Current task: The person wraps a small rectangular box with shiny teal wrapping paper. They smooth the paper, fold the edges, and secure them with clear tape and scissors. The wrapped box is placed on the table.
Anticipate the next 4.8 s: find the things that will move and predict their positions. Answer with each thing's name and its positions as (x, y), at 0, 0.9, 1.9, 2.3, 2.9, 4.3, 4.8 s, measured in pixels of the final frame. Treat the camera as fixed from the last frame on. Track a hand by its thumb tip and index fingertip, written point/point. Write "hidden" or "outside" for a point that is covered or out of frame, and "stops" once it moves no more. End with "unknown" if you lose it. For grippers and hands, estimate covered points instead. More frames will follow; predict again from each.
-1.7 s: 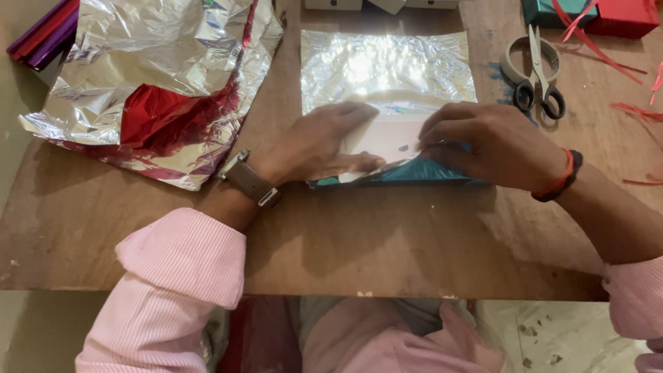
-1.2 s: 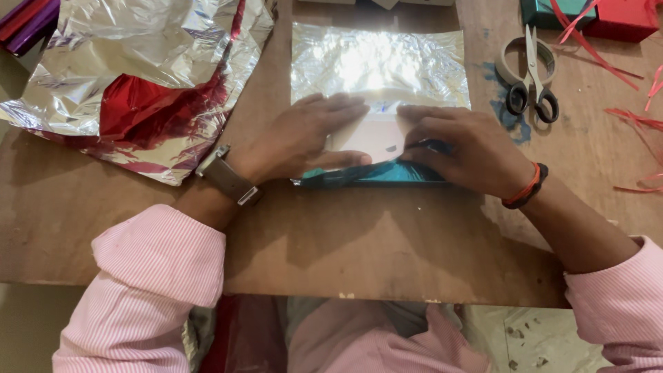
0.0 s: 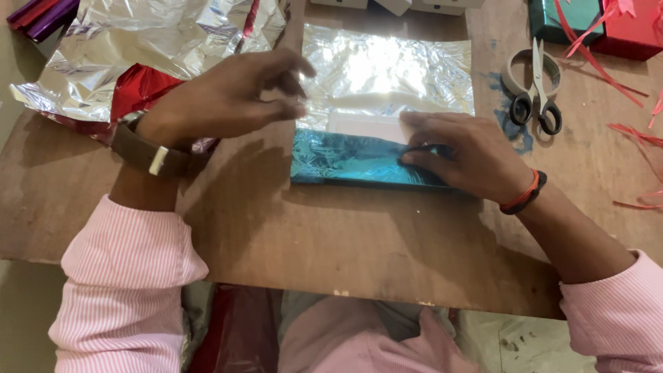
left hand: (310, 116)/(317, 74) (394, 160)/(400, 109) (389, 161)/(396, 101) (390, 160)/(396, 98) (372, 126)/(383, 90) (394, 128)/(376, 121) (393, 127)/(378, 120)
right hand: (408, 160)/(414, 149) (406, 154)/(418, 143) (467, 136)/(474, 127) (446, 129)/(413, 104) (467, 109)/(430, 88) (418, 131)/(456, 62) (413, 131)/(418, 90)

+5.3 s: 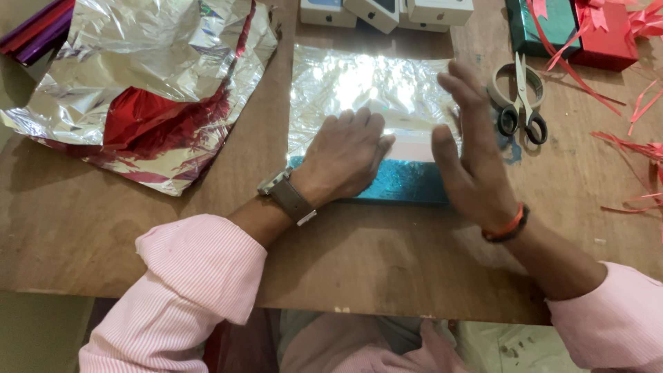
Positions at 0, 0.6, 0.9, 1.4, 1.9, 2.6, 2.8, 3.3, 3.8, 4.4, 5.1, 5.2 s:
black-handled scissors: (521, 100) (521, 100) (521, 100) (521, 100) (521, 100) (521, 100) (521, 100) (523, 87) (543, 71) (498, 101) (457, 156) (459, 157)
roll of clear tape: (516, 88) (516, 88) (516, 88) (516, 88) (516, 88) (516, 88) (516, 88) (513, 88) (513, 86) (474, 80) (440, 114) (441, 115)
left hand: (390, 142)/(371, 139) (392, 141)/(374, 136) (390, 142)/(374, 137) (390, 139)/(376, 135) (454, 176)/(434, 112) (429, 179)/(421, 98) (422, 170)/(421, 104) (421, 168)/(420, 108) (419, 163)/(417, 107) (413, 145)/(400, 100) (403, 131)/(399, 123) (403, 132)/(398, 122)
right hand: (437, 136)/(446, 85) (449, 123)/(418, 103) (394, 170)/(397, 120) (401, 163)/(394, 135) (406, 175)/(396, 135) (417, 147)/(410, 125) (457, 108)/(455, 93) (515, 84)/(530, 65) (522, 85)/(549, 53) (475, 114)/(493, 105) (435, 156)/(445, 142) (434, 157)/(448, 139)

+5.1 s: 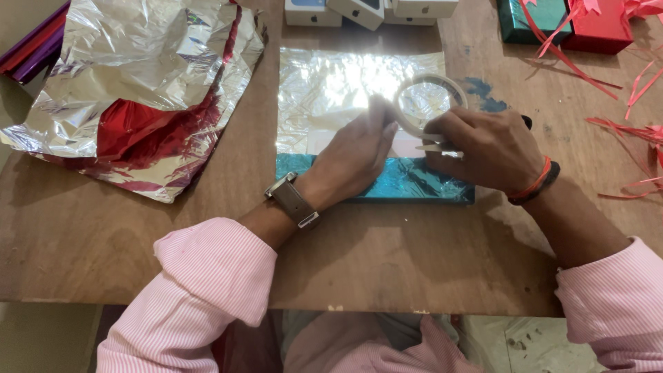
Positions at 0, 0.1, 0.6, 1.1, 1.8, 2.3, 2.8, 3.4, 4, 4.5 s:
black-handled scissors: (448, 147) (449, 147) (460, 128) (527, 100) (506, 91) (491, 70) (474, 121) (464, 132) (459, 141) (474, 135)
roll of clear tape: (429, 106) (430, 107) (432, 119) (429, 122) (429, 120) (428, 120) (426, 119) (422, 120) stops
right hand: (427, 149)/(436, 134) (426, 150)/(439, 131) (457, 139)/(455, 126) (549, 67)/(515, 75) (560, 47)/(487, 76) (494, 81)/(505, 38) (515, 95)/(441, 91) (494, 103)/(432, 111) (467, 128)/(438, 120) (483, 121)/(445, 108)

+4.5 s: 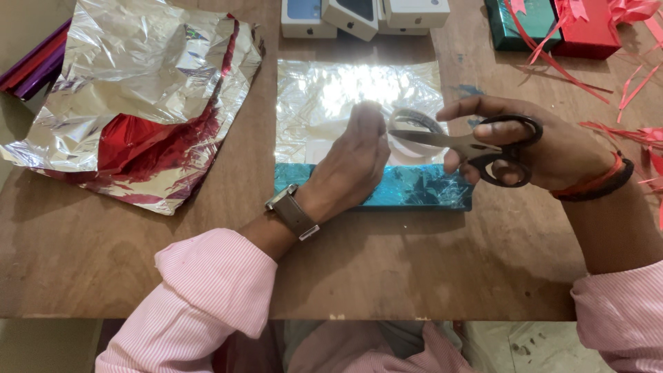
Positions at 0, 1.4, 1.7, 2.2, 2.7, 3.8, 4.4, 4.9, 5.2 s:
black-handled scissors: (468, 145) (453, 145) (498, 93) (502, 105) (491, 113) stops
roll of clear tape: (416, 134) (416, 140) (469, 87) (487, 102) stops
left hand: (383, 137)/(378, 125) (392, 130)/(383, 89) (396, 132)/(382, 92) (408, 144)/(382, 93) (416, 170)/(378, 90) (410, 158)/(387, 97) (384, 130)/(390, 105) (380, 175)/(372, 135) (365, 165)/(354, 140)
right hand: (478, 130)/(440, 117) (446, 163)/(427, 144) (477, 117)/(474, 101) (495, 128)/(502, 85) (448, 129)/(431, 126) (435, 154)/(421, 127) (454, 117)/(405, 114) (461, 114)/(416, 107) (457, 111)/(416, 100)

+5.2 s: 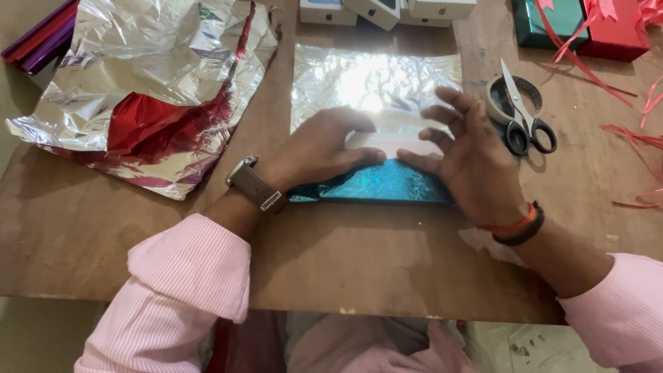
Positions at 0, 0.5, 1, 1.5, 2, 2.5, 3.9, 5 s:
right hand: (484, 108)/(440, 94) (462, 104)/(425, 88) (408, 145)/(413, 106) (400, 155)/(401, 124) (398, 157)/(401, 127) (401, 152)/(406, 124) (413, 164)/(402, 158) (420, 142)/(406, 143)

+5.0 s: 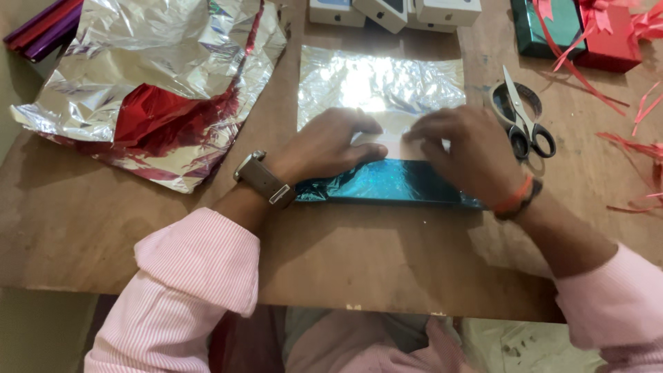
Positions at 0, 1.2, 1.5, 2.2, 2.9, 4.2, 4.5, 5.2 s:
teal and silver foil wrapping paper: (382, 126) (398, 106) (395, 116) (393, 154) (393, 150) (392, 144) (390, 148) (393, 143)
left hand: (384, 154)/(379, 133) (385, 150)/(388, 129) (383, 146)/(391, 136) (359, 178)/(378, 156) (364, 189)/(356, 161) (313, 126)/(320, 130) (275, 157)/(278, 156) (379, 172)/(389, 149)
right hand: (425, 143)/(411, 143) (411, 50)/(431, 29) (428, 72)/(429, 43) (428, 140)/(435, 131) (416, 181)/(410, 176) (413, 174)/(399, 166) (415, 171)/(397, 164) (417, 171)/(409, 169)

